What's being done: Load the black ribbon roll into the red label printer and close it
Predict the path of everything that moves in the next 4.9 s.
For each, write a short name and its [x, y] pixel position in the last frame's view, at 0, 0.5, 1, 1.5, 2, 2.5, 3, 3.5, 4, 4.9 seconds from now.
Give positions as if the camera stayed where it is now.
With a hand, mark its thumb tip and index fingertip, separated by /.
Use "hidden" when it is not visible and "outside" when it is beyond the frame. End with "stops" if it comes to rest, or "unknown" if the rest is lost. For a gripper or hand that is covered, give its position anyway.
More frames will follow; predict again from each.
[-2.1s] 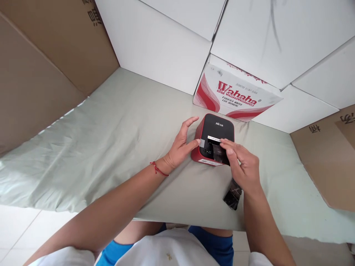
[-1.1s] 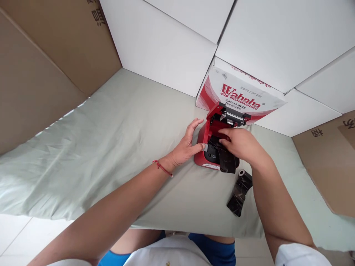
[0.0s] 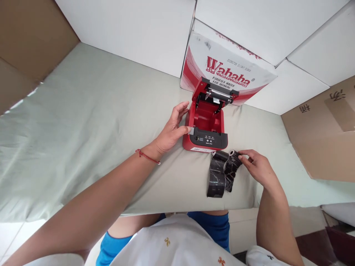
red and black label printer: [207, 122] [207, 122] [209, 115] [206, 114] [208, 119] [209, 123] [207, 124] [208, 122] [207, 117] [208, 121]
black ribbon roll: [232, 166] [247, 156] [210, 134] [207, 133] [210, 138] [209, 135] [209, 135] [209, 135] [210, 136] [229, 168]
left hand: [190, 130]/[188, 104] [191, 130]/[188, 104] [195, 147]/[206, 125] [203, 156]/[212, 152] [196, 152]/[209, 142] [191, 139]/[195, 113] [192, 129]/[183, 99] [192, 130]/[186, 101] [191, 131]/[191, 107] [190, 131]/[191, 108]
right hand: [240, 154]/[239, 153] [244, 159]/[243, 151] [205, 126]/[205, 127] [226, 81]/[220, 78] [217, 129]/[209, 129] [220, 130]/[211, 128] [213, 159]/[207, 149] [216, 155]/[208, 150] [204, 126]/[203, 125] [223, 156]/[218, 151]

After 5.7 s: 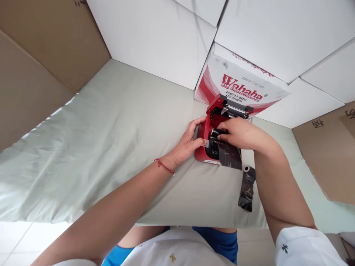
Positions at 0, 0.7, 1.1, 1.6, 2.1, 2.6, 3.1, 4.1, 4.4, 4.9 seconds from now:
black ribbon roll: [226, 149] [226, 153] [226, 153] [226, 153] [226, 153] [226, 153] [228, 149] [233, 182] [229, 191] [229, 191]
black ribbon roll: [247, 184] [247, 184] [247, 184] [247, 184] [247, 184] [247, 184] [247, 184] [247, 184] [250, 187] [275, 194]
left hand: [205, 142]/[207, 120] [205, 142]/[207, 120] [205, 142]/[202, 113] [204, 135]/[212, 130] [211, 143]/[211, 134] [207, 142]/[203, 111] [206, 143]/[206, 118] stops
right hand: [220, 136]/[221, 139] [250, 108]/[241, 104] [250, 118]/[235, 116] [238, 144]/[227, 142] [234, 152]/[225, 146] [227, 173]/[222, 160] [228, 133]/[221, 132] [238, 167]/[238, 164] [253, 170]/[248, 166] [283, 197]/[266, 183]

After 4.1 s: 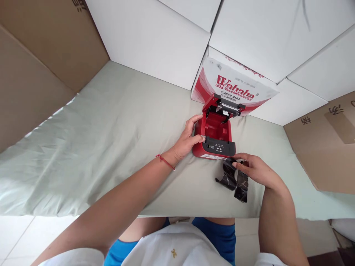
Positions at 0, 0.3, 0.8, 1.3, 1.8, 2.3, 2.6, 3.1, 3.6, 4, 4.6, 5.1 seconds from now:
black ribbon roll: [228, 172] [224, 178] stops
black ribbon roll: [242, 183] [243, 176] [258, 172] [219, 141] [218, 140] [220, 145] [223, 148] [221, 146] [221, 146] [221, 146] [236, 137] [248, 174]
right hand: [233, 161]/[233, 159] [247, 163]/[243, 160] [271, 182]/[256, 171] [213, 133]/[211, 134] [215, 128]/[211, 133] [231, 113]/[223, 112] [226, 136]/[218, 136] [228, 144]/[219, 139] [225, 165]/[218, 154] [230, 142]/[222, 140] [240, 136]/[239, 131] [242, 160]/[238, 156]

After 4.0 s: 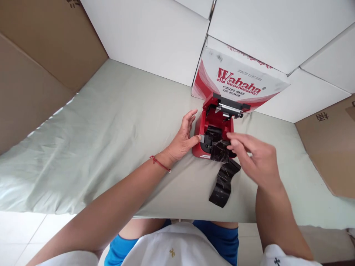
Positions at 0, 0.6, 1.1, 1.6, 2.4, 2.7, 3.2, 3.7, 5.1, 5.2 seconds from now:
black ribbon roll: [225, 181] [225, 181] [225, 181] [233, 154] [217, 146] [217, 148] [218, 154] [218, 154] [244, 152] [251, 170]
black ribbon roll: [218, 146] [238, 137] [252, 177] [247, 177] stops
left hand: [204, 137]/[197, 112] [203, 137]/[200, 114] [201, 136]/[200, 116] [201, 137]/[200, 116] [219, 167]/[224, 165] [217, 164]/[223, 168] [210, 159]/[220, 143] [205, 136]/[203, 116] [203, 137]/[203, 116] [202, 138]/[203, 116]
right hand: [230, 142]/[222, 140] [243, 136]/[242, 129] [245, 161]/[242, 156] [238, 149]/[228, 143] [215, 126]/[214, 129] [228, 99]/[225, 90] [223, 139]/[218, 134] [224, 146]/[217, 137] [255, 139]/[252, 132] [257, 154]/[254, 151]

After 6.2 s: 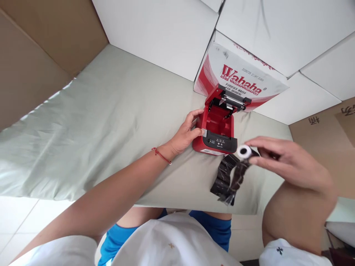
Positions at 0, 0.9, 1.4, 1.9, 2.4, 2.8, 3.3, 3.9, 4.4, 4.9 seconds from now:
red and black label printer: [217, 126] [217, 120] [218, 124] [217, 128] [220, 129] [218, 130] [219, 131] [218, 130] [218, 133] [224, 157]
black ribbon roll: [242, 161] [215, 143] [220, 141] [217, 143] stops
left hand: [204, 132]/[205, 113] [208, 154]/[222, 142] [209, 157]/[220, 151] [196, 142]/[216, 122] [205, 135]/[210, 110] [203, 132]/[199, 101] [203, 131]/[205, 104] [203, 129]/[206, 102] [205, 129]/[209, 101] [198, 160]/[196, 125]

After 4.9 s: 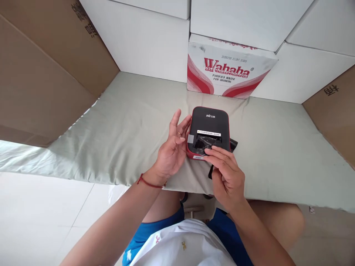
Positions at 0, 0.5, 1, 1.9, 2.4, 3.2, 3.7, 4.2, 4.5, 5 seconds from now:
black ribbon roll: [230, 146] [230, 146] [230, 146] [230, 146] [230, 146] [230, 146] [216, 170] [222, 167] stops
black ribbon roll: [205, 144] [205, 144] [205, 144] [215, 144] [251, 160] [246, 171] stops
left hand: [186, 139]/[182, 111] [193, 139]/[194, 101] [194, 139]/[193, 104] [196, 138]/[198, 106] [194, 137]/[200, 108] [194, 131]/[198, 105] [195, 131]/[199, 108] [197, 138]/[201, 109] [203, 151]/[206, 116] [207, 160]/[207, 144]
right hand: [217, 167]/[201, 160] [222, 168]/[211, 167] [220, 157]/[211, 152] [211, 134]/[209, 133] [251, 148]/[251, 147] [252, 150]/[251, 155] [224, 174]/[226, 167] [235, 171]/[234, 166] [237, 159]/[237, 153] [239, 161]/[240, 152]

